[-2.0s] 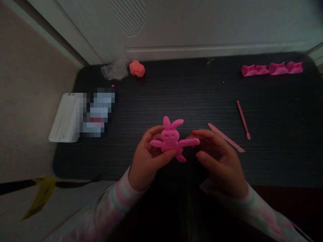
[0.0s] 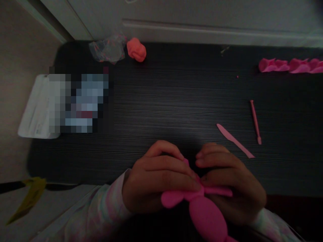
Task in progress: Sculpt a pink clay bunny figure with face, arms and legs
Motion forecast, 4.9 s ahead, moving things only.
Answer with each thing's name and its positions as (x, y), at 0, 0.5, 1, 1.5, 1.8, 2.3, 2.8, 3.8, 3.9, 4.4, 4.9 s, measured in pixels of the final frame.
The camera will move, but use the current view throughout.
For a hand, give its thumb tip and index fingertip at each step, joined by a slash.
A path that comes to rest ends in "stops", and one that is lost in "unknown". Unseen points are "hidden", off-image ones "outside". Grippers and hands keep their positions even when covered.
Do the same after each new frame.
pink clay bunny figure: (199, 200) (200, 193) (186, 153) (189, 151) (188, 151) (183, 152) (183, 152) (182, 151) (180, 150) stops
pink clay arm piece: (218, 192) (215, 181) (207, 159) (209, 156) (207, 155) (203, 159) (202, 158) (202, 157) (200, 157) (200, 153) (201, 153)
left hand: (192, 199)/(209, 192) (193, 192)/(201, 184) (191, 162)/(189, 150) (196, 164)/(191, 154) (193, 162)/(190, 155) (190, 162)/(189, 151) (190, 162)/(190, 153) (189, 159)/(186, 149) (188, 157)/(185, 147) (189, 159)/(186, 149) (187, 157)/(182, 147)
right hand: (202, 193)/(201, 187) (207, 193)/(206, 173) (203, 167)/(200, 155) (198, 156)/(197, 154) (198, 156)/(195, 155) (196, 167)/(198, 157) (195, 164)/(195, 158) (195, 162)/(196, 151) (196, 160)/(199, 148) (200, 159)/(200, 153) (201, 157)/(205, 145)

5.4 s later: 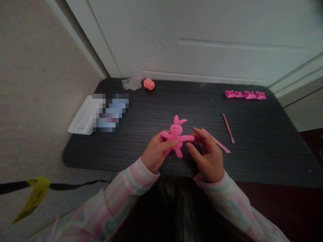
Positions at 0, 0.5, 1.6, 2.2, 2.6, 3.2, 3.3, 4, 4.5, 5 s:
pink clay bunny figure: (175, 136) (182, 142) (182, 139) stops
pink clay arm piece: (188, 138) (194, 144) (195, 140) (204, 138) (195, 141) stops
left hand: (179, 140)/(176, 135) (185, 148)/(181, 145) (186, 145)/(185, 140) (184, 143)/(183, 138) (184, 143)/(183, 135) (185, 144)/(184, 136) (185, 143)/(184, 137) (187, 142)/(184, 137) (185, 142)/(183, 136) (187, 144)/(185, 138)
right hand: (187, 145)/(192, 129) (189, 145)/(187, 143) (187, 145)/(186, 143) (198, 138)/(195, 139) (189, 143)/(187, 142) (188, 144)/(186, 144) (188, 144)/(186, 144) (188, 143)/(188, 142) (187, 144)/(186, 142) (190, 143)/(190, 140)

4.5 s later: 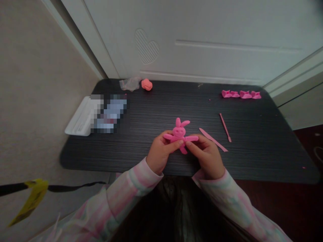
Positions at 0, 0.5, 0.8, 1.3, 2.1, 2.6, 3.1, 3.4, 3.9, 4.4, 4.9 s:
pink clay bunny figure: (179, 136) (180, 137) (180, 138) (181, 139) (176, 142) (176, 141) (177, 144) (178, 143) (178, 138) stops
left hand: (183, 141)/(180, 136) (185, 143)/(182, 137) (186, 144)/(186, 137) (186, 144)/(185, 140) (185, 143)/(183, 145) (185, 141)/(184, 142) (180, 140)/(179, 136) (181, 145)/(176, 130) (177, 139)/(175, 129) (181, 141)/(178, 132) (182, 141)/(178, 133)

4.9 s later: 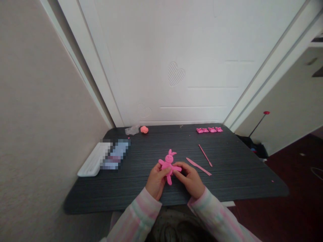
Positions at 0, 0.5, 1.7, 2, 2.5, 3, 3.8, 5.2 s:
pink clay bunny figure: (168, 166) (168, 167) (163, 139) stops
pink clay arm piece: (177, 169) (176, 169) (170, 142) stops
left hand: (172, 167)/(170, 162) (173, 167)/(170, 163) (167, 141)/(165, 141) (167, 141)/(166, 142) (166, 142)/(165, 142) (165, 142)/(164, 142) (164, 141)/(163, 141) (165, 142)/(166, 143)
right hand: (173, 172)/(171, 168) (173, 171)/(171, 168) (167, 142)/(167, 142) (167, 143)/(167, 143) (167, 142)/(167, 142) (166, 141)/(166, 142) (167, 144)/(165, 140) (167, 144)/(165, 141)

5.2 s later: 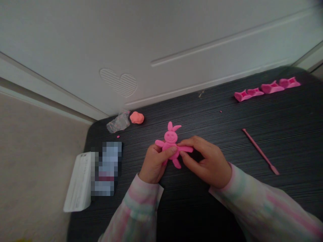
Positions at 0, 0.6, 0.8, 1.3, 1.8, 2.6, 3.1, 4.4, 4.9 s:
pink clay bunny figure: (171, 145) (170, 145) (169, 145) (172, 143) (172, 142) (175, 141) stops
pink clay arm piece: (186, 149) (185, 150) (184, 150) (187, 141) (188, 139) (192, 139) (193, 140) (192, 137) (192, 136)
left hand: (178, 148)/(178, 147) (178, 149)/(179, 148) (177, 148)/(178, 149) (177, 145)/(179, 141) (180, 149)/(179, 146) (180, 149)/(177, 143) (181, 150)/(178, 143) (179, 149)/(176, 141) (181, 150)/(179, 146)
right hand: (182, 152)/(177, 149) (182, 154)/(176, 151) (181, 155)/(176, 149) (181, 148)/(180, 146) (180, 147)/(179, 145) (183, 145)/(183, 145) (183, 146)/(183, 142) (180, 145)/(181, 145) (182, 146)/(182, 145)

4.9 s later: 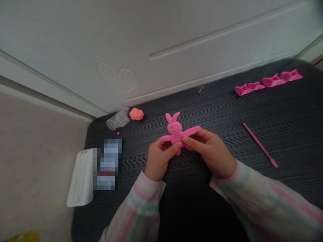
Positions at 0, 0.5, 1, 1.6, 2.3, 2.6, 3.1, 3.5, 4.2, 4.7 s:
pink clay bunny figure: (176, 135) (176, 135) (177, 134) (176, 136) (173, 139) (172, 143) (175, 144) (177, 143) stops
pink clay arm piece: (192, 130) (193, 131) (194, 130) (192, 131) (188, 135) (187, 137) (188, 134) (189, 134) stops
left hand: (181, 145)/(179, 141) (182, 145)/(181, 143) (179, 144)/(179, 140) (177, 142)/(176, 138) (175, 141)/(174, 138) (169, 137)/(169, 135) (171, 138)/(170, 132) (174, 139)/(173, 135) stops
right hand: (182, 140)/(182, 139) (182, 140)/(181, 138) (183, 139)/(183, 137) (181, 142)/(182, 140) (179, 144)/(180, 144) (177, 146)/(179, 148) stops

